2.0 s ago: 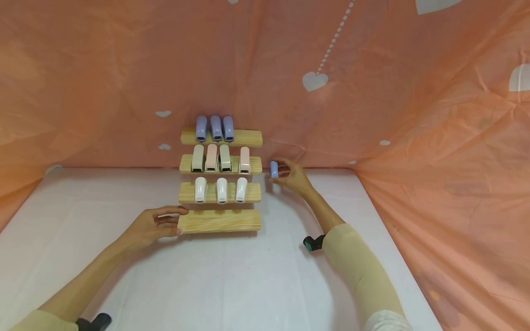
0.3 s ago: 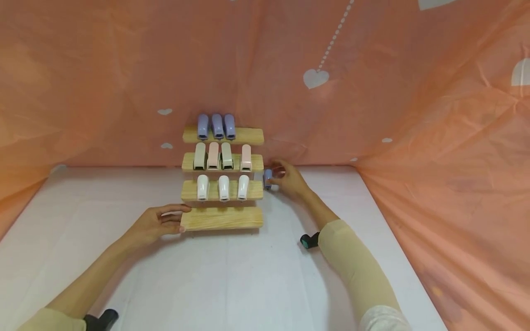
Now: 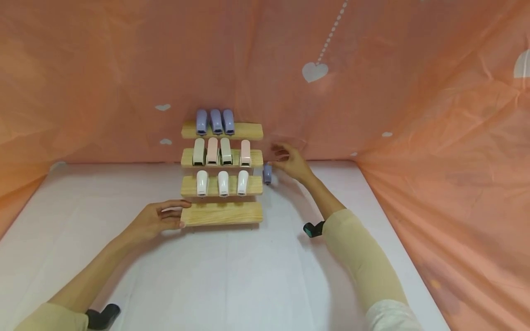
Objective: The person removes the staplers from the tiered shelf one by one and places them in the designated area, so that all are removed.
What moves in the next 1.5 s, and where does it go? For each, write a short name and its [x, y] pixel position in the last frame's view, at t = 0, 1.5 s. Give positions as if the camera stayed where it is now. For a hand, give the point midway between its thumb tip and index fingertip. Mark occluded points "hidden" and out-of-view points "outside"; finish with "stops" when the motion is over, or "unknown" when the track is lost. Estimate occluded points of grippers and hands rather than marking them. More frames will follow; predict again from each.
right hand: [266, 155] [237, 121]

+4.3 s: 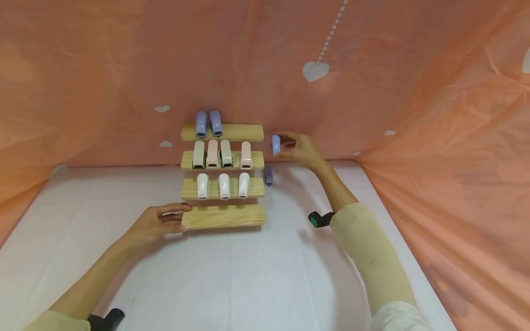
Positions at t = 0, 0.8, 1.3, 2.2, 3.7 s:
purple stapler: [276, 144] [278, 164] [279, 172] [277, 174] [276, 175]
right hand: [272, 146] [274, 165] [275, 172] [273, 169] [246, 124]

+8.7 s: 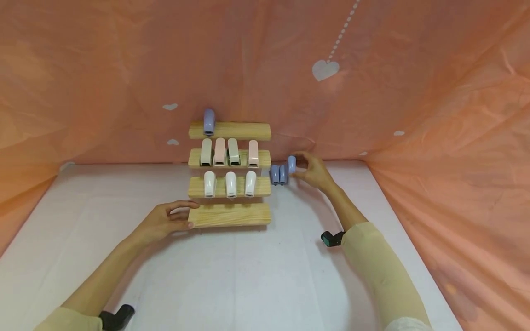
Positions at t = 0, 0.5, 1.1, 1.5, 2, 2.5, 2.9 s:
right hand: [289, 165] [289, 172] [287, 175] [288, 165] [285, 148] [270, 130] [251, 122]

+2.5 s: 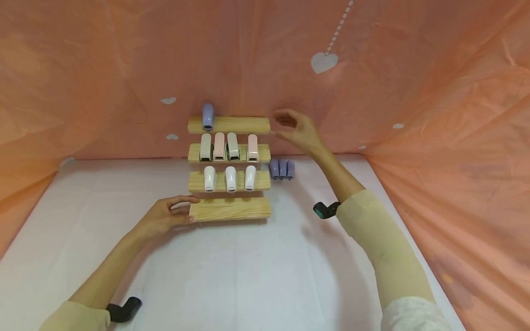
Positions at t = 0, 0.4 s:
right hand: [269, 124] [250, 117]

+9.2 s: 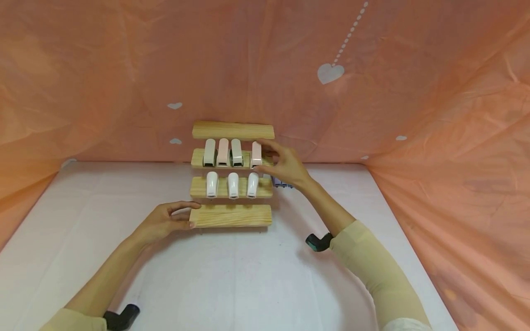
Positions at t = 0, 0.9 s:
pink stapler: [257, 154] [275, 158]
right hand: [252, 156] [270, 159]

